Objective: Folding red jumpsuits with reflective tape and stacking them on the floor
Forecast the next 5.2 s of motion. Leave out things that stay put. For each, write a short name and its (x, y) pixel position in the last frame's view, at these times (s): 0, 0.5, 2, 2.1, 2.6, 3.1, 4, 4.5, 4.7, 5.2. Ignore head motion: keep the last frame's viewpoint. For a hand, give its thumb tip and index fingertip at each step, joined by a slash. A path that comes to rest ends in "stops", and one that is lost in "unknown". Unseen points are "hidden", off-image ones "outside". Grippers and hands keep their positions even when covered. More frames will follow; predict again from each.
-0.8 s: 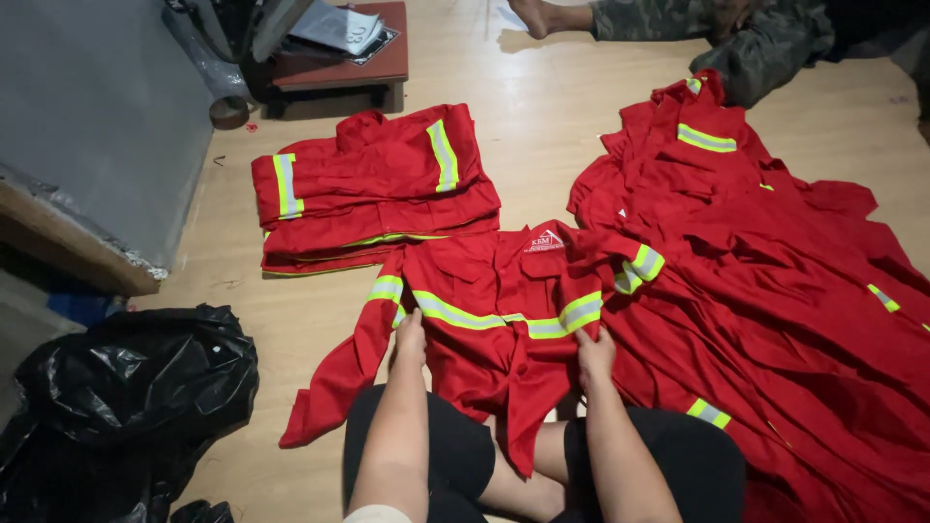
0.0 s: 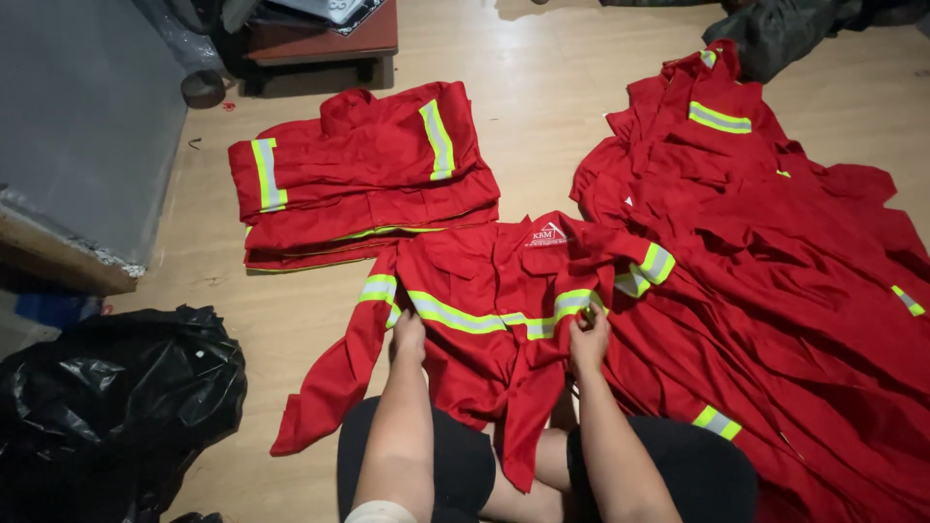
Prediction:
red jumpsuit with reflective tape: (501, 317) (490, 316) (509, 318) (510, 316) (502, 321) (494, 331) (453, 316) (452, 325) (449, 322) (438, 290)
left hand: (420, 304)/(410, 303) (421, 318)/(413, 310) (449, 338)/(433, 352) (457, 346)/(436, 355) (375, 323)/(371, 329) (370, 324)/(359, 325) (257, 272)/(260, 271) (242, 293)/(234, 290) (268, 267)/(263, 258) (298, 368)/(294, 349)
right hand: (572, 320)/(592, 302) (553, 313)/(564, 314) (635, 326)/(643, 322) (628, 322)/(639, 323) (686, 300)/(685, 315) (652, 315)/(656, 317) (631, 225)/(631, 232) (650, 230)/(658, 237) (599, 228)/(606, 224) (601, 311)/(590, 308)

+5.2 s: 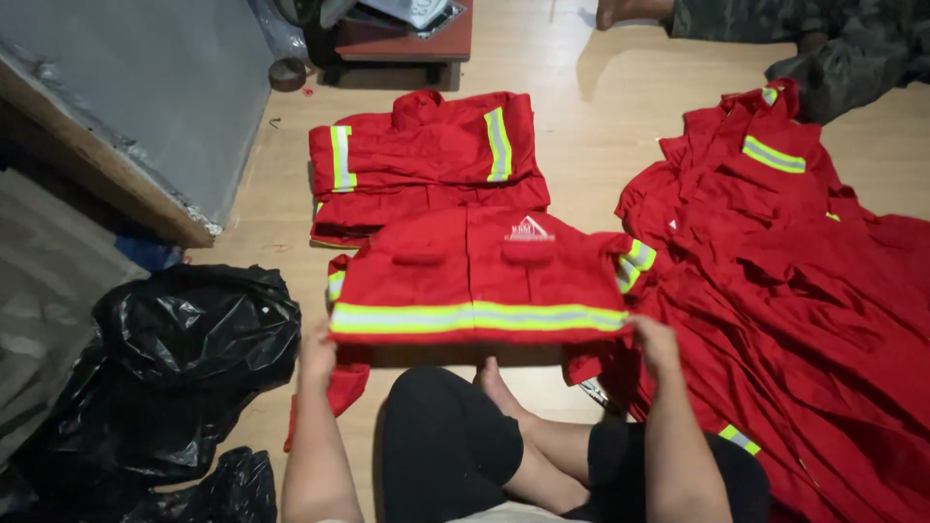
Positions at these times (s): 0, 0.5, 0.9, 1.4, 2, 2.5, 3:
red jumpsuit with reflective tape: (477, 288) (472, 300) (472, 308) (473, 303) (470, 326) (457, 302) (446, 340)
left hand: (338, 342)/(336, 324) (357, 345)/(351, 342) (342, 340)/(334, 342) (316, 289)/(316, 286) (287, 314)/(264, 303) (234, 294)/(242, 271) (229, 312)/(232, 303)
right hand: (634, 330)/(623, 325) (595, 323)/(595, 319) (604, 322)/(620, 327) (653, 267)/(654, 270) (661, 305)/(676, 296) (701, 245)/(694, 235) (675, 259)/(674, 246)

